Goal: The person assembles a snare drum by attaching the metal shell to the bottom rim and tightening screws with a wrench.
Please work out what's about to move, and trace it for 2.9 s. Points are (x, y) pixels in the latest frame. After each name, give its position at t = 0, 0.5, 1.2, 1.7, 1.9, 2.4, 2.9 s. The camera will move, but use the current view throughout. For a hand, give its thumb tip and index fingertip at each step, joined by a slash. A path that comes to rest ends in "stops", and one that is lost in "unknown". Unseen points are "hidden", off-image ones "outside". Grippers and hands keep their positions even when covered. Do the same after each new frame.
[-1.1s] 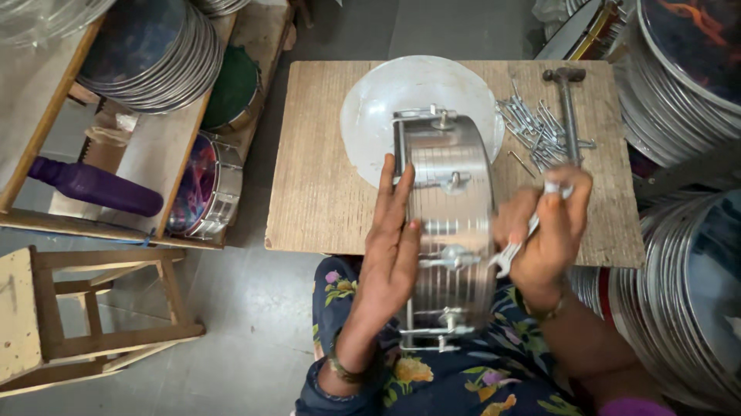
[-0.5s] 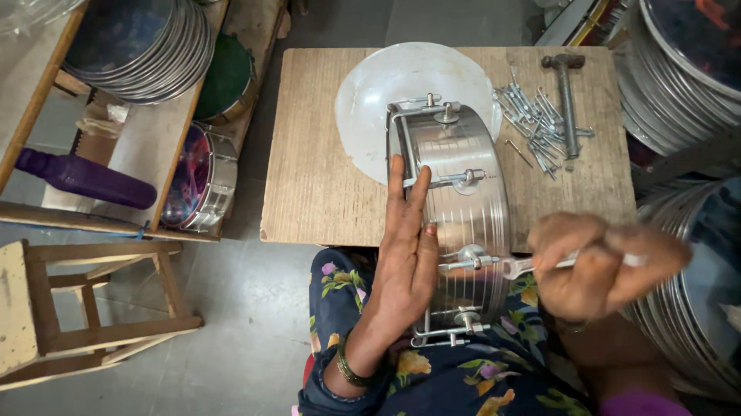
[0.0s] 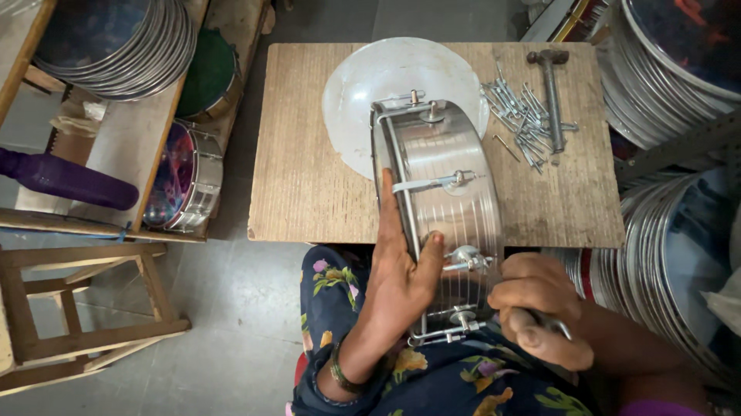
silver wrench: (528, 304) (492, 221) (498, 238) (516, 297) (514, 249) (566, 285) (516, 239)
left hand: (436, 235)/(383, 173) (428, 241)/(387, 179) (427, 254)/(388, 188) (422, 255)/(390, 188) (430, 266)/(389, 192) (426, 257)/(387, 194) (438, 263)/(398, 189)
right hand: (499, 320)/(533, 327) (496, 204)/(480, 179) (494, 232)/(484, 222) (499, 314)/(526, 322) (513, 252)/(515, 225) (574, 304)/(601, 294) (516, 225)/(511, 195)

